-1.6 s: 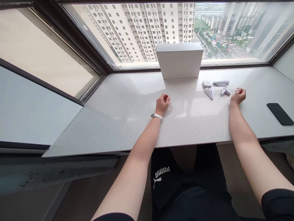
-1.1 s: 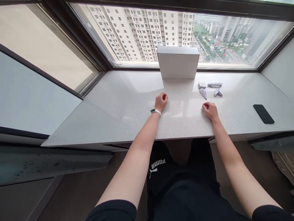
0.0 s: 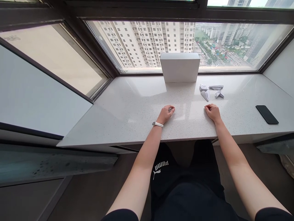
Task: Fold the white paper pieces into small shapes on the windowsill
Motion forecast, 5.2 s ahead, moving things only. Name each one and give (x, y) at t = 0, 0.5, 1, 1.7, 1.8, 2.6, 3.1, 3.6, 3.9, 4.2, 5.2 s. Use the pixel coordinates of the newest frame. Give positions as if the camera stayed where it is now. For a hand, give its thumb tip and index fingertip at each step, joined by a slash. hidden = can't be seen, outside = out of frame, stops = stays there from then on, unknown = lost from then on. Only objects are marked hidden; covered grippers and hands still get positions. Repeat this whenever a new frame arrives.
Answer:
pile of folded white paper pieces: (211, 92) (211, 92) (211, 92) (211, 92) (210, 93) (197, 99) (184, 106) stops
left hand: (174, 109)/(175, 110) (174, 110)/(175, 110) (174, 109)/(175, 110) (180, 103)/(179, 106) (180, 104)/(179, 107) (183, 103)/(179, 99) (184, 109)/(183, 102) (178, 100)/(176, 101) (174, 101)/(168, 92) (183, 112)/(180, 100) (176, 97)/(170, 93)
right hand: (205, 107)/(204, 109) (205, 107)/(204, 110) (205, 107)/(204, 109) (212, 96)/(222, 89) (212, 95)/(222, 88) (194, 96)/(194, 94) (183, 105)/(183, 99) (185, 101)/(184, 96) (183, 108)/(184, 97) (186, 115)/(184, 102) (184, 104)/(187, 91)

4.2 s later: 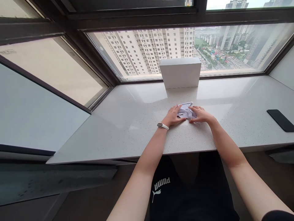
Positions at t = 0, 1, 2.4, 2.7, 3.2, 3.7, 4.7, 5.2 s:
pile of folded white paper pieces: (186, 112) (184, 111) (185, 111) (184, 110) (185, 107) (186, 110) (164, 109) (126, 115)
left hand: (185, 119)/(182, 106) (178, 103)/(171, 99) (184, 113)/(179, 101) (183, 115)/(182, 106) (177, 105)/(173, 98) (174, 102)/(172, 98) (180, 109)/(180, 105) (146, 109)/(144, 106)
right hand: (189, 122)/(187, 108) (186, 111)/(190, 97) (187, 109)/(189, 98) (185, 116)/(183, 106) (190, 105)/(194, 93) (199, 98)/(198, 96) (201, 97)/(198, 99) (201, 97)/(198, 98)

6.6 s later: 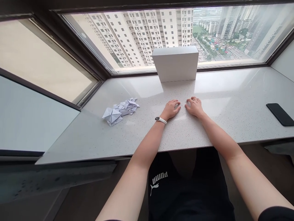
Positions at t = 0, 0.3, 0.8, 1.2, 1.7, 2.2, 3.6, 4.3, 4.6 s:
pile of folded white paper pieces: (120, 111) (120, 111) (120, 111) (140, 111) (162, 111) (181, 110) (180, 115) stops
small folded white paper piece: hidden hidden hidden hidden hidden hidden (183, 102) (175, 98) (175, 99)
left hand: (179, 107)/(181, 105) (179, 107)/(180, 105) (149, 94)/(151, 92) unknown
right hand: (185, 105)/(186, 101) (184, 105)/(186, 101) (185, 104)/(185, 101) (184, 104)/(185, 101) (185, 102)/(185, 101) (186, 100)/(185, 101) (181, 105)/(186, 103) (184, 110)/(186, 107) (185, 107)/(188, 104)

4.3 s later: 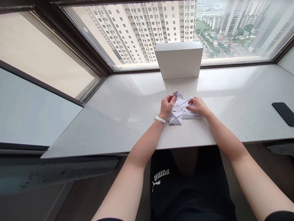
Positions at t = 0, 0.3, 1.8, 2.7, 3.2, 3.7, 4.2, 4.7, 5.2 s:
small folded white paper piece: (177, 95) (177, 96) (179, 96) (178, 96) (180, 98) (182, 100) stops
small folded white paper piece: hidden (189, 103) (194, 99) (193, 94) (183, 97) (184, 99) stops
left hand: (176, 94)/(176, 99) (177, 95)/(176, 99) (178, 94)/(179, 97) (176, 94)/(177, 96) (180, 96)/(181, 98) (182, 98)/(182, 103) (182, 99)/(183, 101) (185, 99)/(184, 101) (185, 99)/(185, 101)
right hand: (186, 107)/(188, 105) (187, 105)/(190, 102) (191, 99)/(193, 98) (192, 92)/(194, 92) (182, 101)/(184, 98) (184, 99)/(186, 98) (184, 99)/(187, 99) (182, 100)/(183, 94) (183, 99)/(183, 98)

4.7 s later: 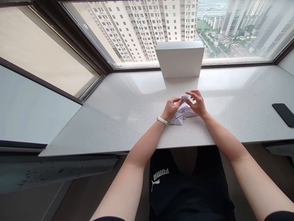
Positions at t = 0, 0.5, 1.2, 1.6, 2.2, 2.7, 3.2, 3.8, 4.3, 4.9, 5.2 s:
small folded white paper piece: (184, 98) (184, 99) (185, 99) (185, 98) (183, 95) (183, 94) (183, 94) (195, 88) (208, 84) stops
small folded white paper piece: (185, 98) (185, 100) (186, 99) (186, 98) (185, 95) (185, 94) (185, 94) (197, 89) (210, 84) stops
left hand: (185, 99)/(185, 101) (185, 99)/(185, 100) (185, 99)/(186, 101) (184, 98)/(184, 99) (182, 96)/(179, 94) (183, 99)/(179, 96) (182, 98)/(179, 95) (178, 94)/(174, 93) (171, 90)/(170, 94) stops
right hand: (183, 99)/(184, 94) (184, 98)/(183, 97) (183, 102)/(183, 97) (183, 101)/(185, 93) (186, 97)/(186, 99) (185, 96)/(187, 100) (185, 97)/(186, 98) (196, 89)/(201, 90) (210, 85)/(213, 84) (209, 84)/(212, 84) (215, 82)/(213, 81)

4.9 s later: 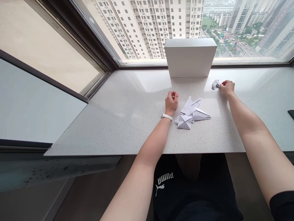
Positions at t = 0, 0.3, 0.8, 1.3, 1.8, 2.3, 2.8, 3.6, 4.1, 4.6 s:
small folded white paper piece: (216, 84) (216, 84) (216, 84) (216, 84) (216, 84) (216, 85) (216, 85) (215, 85) (215, 83) (192, 98)
small folded white paper piece: (218, 85) (218, 85) (218, 85) (218, 85) (218, 85) (217, 85) (218, 85) (216, 85) (217, 83) (195, 98)
left hand: (178, 91)/(176, 94) (177, 91)/(176, 95) (177, 91)/(176, 95) (176, 92)/(176, 95) (177, 91)/(176, 95) (176, 92)/(176, 95) (176, 92)/(176, 95) (177, 91)/(176, 95) (178, 92)/(177, 95) (189, 95)/(189, 94)
right hand: (217, 85)/(220, 85) (223, 84)/(222, 82) (217, 87)/(218, 81) (218, 86)/(219, 84) (217, 84)/(220, 83) (217, 86)/(219, 84) (217, 87)/(219, 84) (217, 87)/(220, 86) (215, 87)/(219, 85) (191, 101)/(197, 99)

